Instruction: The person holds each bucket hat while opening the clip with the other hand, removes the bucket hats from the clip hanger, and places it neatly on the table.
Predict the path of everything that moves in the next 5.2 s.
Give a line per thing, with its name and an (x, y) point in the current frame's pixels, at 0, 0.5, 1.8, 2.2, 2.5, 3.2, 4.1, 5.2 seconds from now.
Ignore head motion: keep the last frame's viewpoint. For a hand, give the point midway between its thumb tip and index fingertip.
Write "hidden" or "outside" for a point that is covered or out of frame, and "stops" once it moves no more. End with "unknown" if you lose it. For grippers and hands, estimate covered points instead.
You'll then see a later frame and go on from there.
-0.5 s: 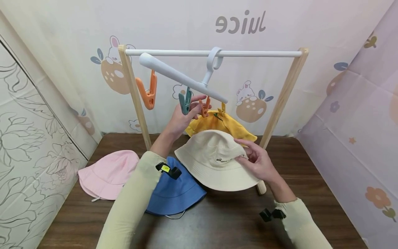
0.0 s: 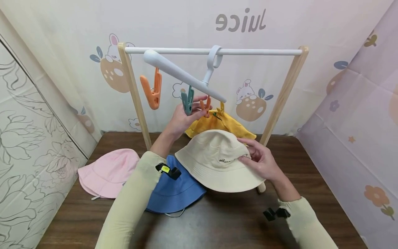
cream bucket hat: (219, 160) (222, 166) (226, 173) (225, 178) (225, 180) (224, 184) (225, 177) (228, 176)
left hand: (212, 104) (211, 108) (210, 118) (207, 121) (205, 123) (199, 126) (193, 131) (189, 132)
right hand: (245, 150) (248, 154) (252, 162) (252, 165) (252, 167) (251, 170) (253, 166) (254, 166)

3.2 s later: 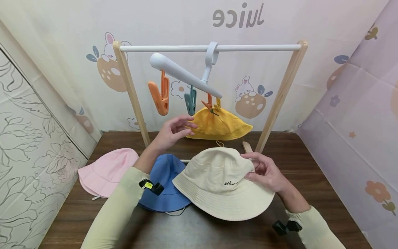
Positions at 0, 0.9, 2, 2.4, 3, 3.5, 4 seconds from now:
cream bucket hat: (223, 183) (225, 176) (228, 174) (228, 175) (228, 178) stops
left hand: (198, 125) (192, 129) (188, 131) (189, 131) (190, 130) (192, 126) (194, 124)

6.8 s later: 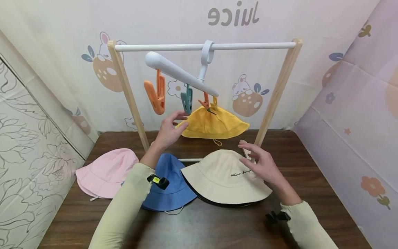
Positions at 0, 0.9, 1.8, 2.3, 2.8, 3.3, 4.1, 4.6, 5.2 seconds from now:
left hand: (193, 118) (198, 120) (201, 117) (201, 115) (201, 115) (201, 114) (204, 112) stops
right hand: (246, 153) (244, 142) (238, 132) (238, 126) (238, 122) (235, 118) (233, 116) (232, 117) (230, 119)

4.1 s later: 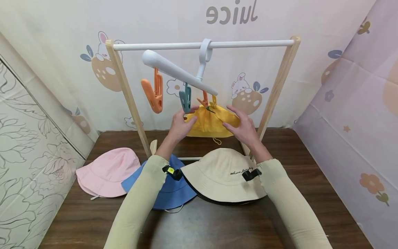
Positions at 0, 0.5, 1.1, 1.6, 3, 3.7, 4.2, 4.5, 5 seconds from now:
yellow bucket hat: (211, 122) (211, 122) (210, 124) (211, 126) (214, 129) (214, 130) stops
left hand: (203, 111) (203, 111) (203, 110) (205, 110) (211, 108) (216, 105) (218, 102) (219, 104) (218, 106)
right hand: (232, 115) (231, 115) (229, 118) (231, 119) (234, 125) stops

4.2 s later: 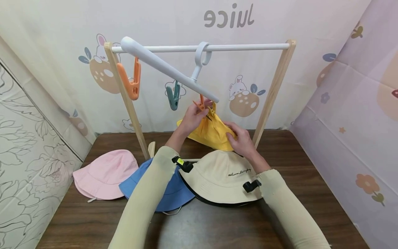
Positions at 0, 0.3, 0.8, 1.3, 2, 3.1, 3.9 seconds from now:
left hand: (216, 104) (216, 105) (216, 107) (215, 108) (215, 111) stops

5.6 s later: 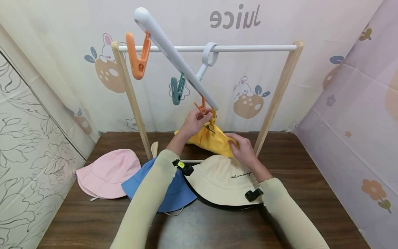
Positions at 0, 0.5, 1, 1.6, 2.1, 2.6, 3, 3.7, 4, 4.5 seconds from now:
white clip hanger with colored clips: (188, 73) (190, 74) (191, 75) (187, 78) (184, 81) (184, 81) (184, 81) (205, 85) stops
left hand: (219, 112) (218, 111) (218, 110) (221, 111) (223, 109) (224, 111) (224, 114) (220, 116) (218, 118) (215, 123)

